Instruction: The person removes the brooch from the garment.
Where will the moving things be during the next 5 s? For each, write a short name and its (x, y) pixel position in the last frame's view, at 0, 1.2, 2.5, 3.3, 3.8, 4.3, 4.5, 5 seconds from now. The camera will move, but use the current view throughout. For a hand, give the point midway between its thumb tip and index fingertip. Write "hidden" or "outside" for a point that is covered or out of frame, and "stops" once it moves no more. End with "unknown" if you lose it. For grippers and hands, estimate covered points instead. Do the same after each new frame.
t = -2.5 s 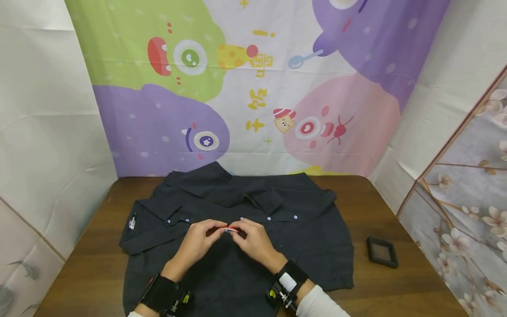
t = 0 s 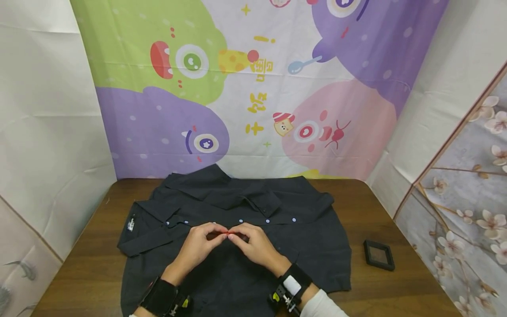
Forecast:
round red and yellow brooch: (229, 232) (231, 235) (236, 236) (238, 234) (240, 231) (243, 228) (246, 227) (249, 225)
right hand: (227, 231) (228, 233) (231, 233) (233, 232) (234, 230) (237, 228) (239, 226) (243, 223)

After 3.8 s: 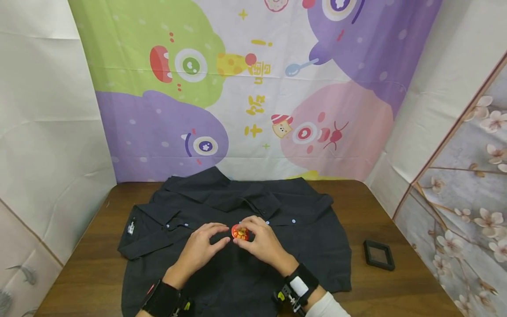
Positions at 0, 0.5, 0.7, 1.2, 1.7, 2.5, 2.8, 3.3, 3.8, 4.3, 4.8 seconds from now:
round red and yellow brooch: (240, 232) (243, 229) (245, 228) (249, 226) (250, 225) (254, 221) (257, 220) (260, 219) (263, 217) (266, 217) (268, 216)
right hand: (233, 231) (237, 229) (238, 228) (243, 224) (243, 224) (247, 220) (249, 219) (253, 218) (255, 216) (259, 216) (260, 216)

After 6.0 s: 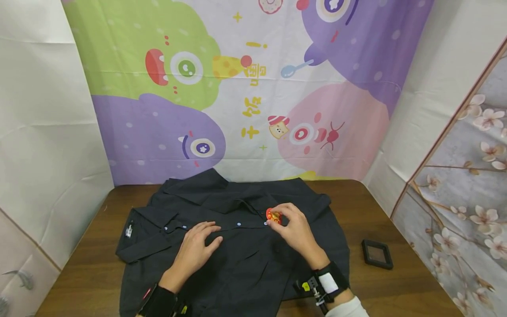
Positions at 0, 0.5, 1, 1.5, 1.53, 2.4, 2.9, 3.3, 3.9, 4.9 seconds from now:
round red and yellow brooch: (273, 216) (276, 216) (280, 216) (284, 214) (285, 213) (293, 213) (297, 211) (300, 210) (309, 210) (319, 211)
right hand: (265, 215) (268, 215) (272, 215) (276, 213) (276, 213) (284, 211) (288, 209) (291, 207) (300, 208) (309, 209)

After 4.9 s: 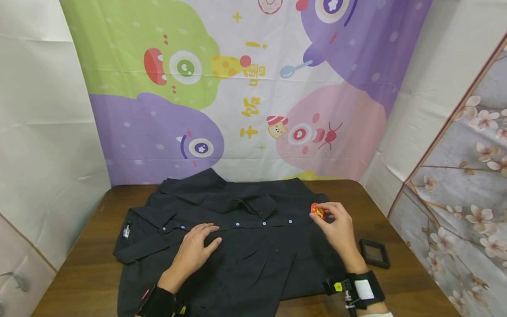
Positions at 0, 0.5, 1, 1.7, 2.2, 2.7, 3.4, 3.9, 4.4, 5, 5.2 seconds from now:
round red and yellow brooch: (318, 210) (325, 212) (331, 214) (336, 217) (342, 218) (345, 220) (352, 225) (354, 226) (360, 228) (367, 234) (368, 235)
right hand: (308, 209) (315, 210) (321, 212) (327, 214) (332, 215) (336, 217) (342, 221) (343, 223) (348, 224) (355, 229) (356, 231)

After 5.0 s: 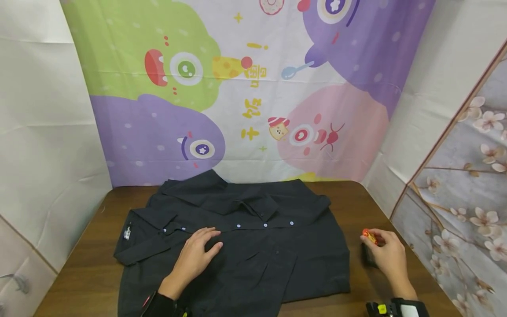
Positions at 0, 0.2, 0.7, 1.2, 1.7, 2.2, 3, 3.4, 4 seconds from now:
round red and yellow brooch: (369, 236) (371, 237) (372, 240) (374, 244) (375, 246) (376, 248) (378, 251) (376, 252) (374, 253)
right hand: (357, 231) (358, 233) (360, 235) (363, 240) (364, 241) (364, 243) (367, 247) stops

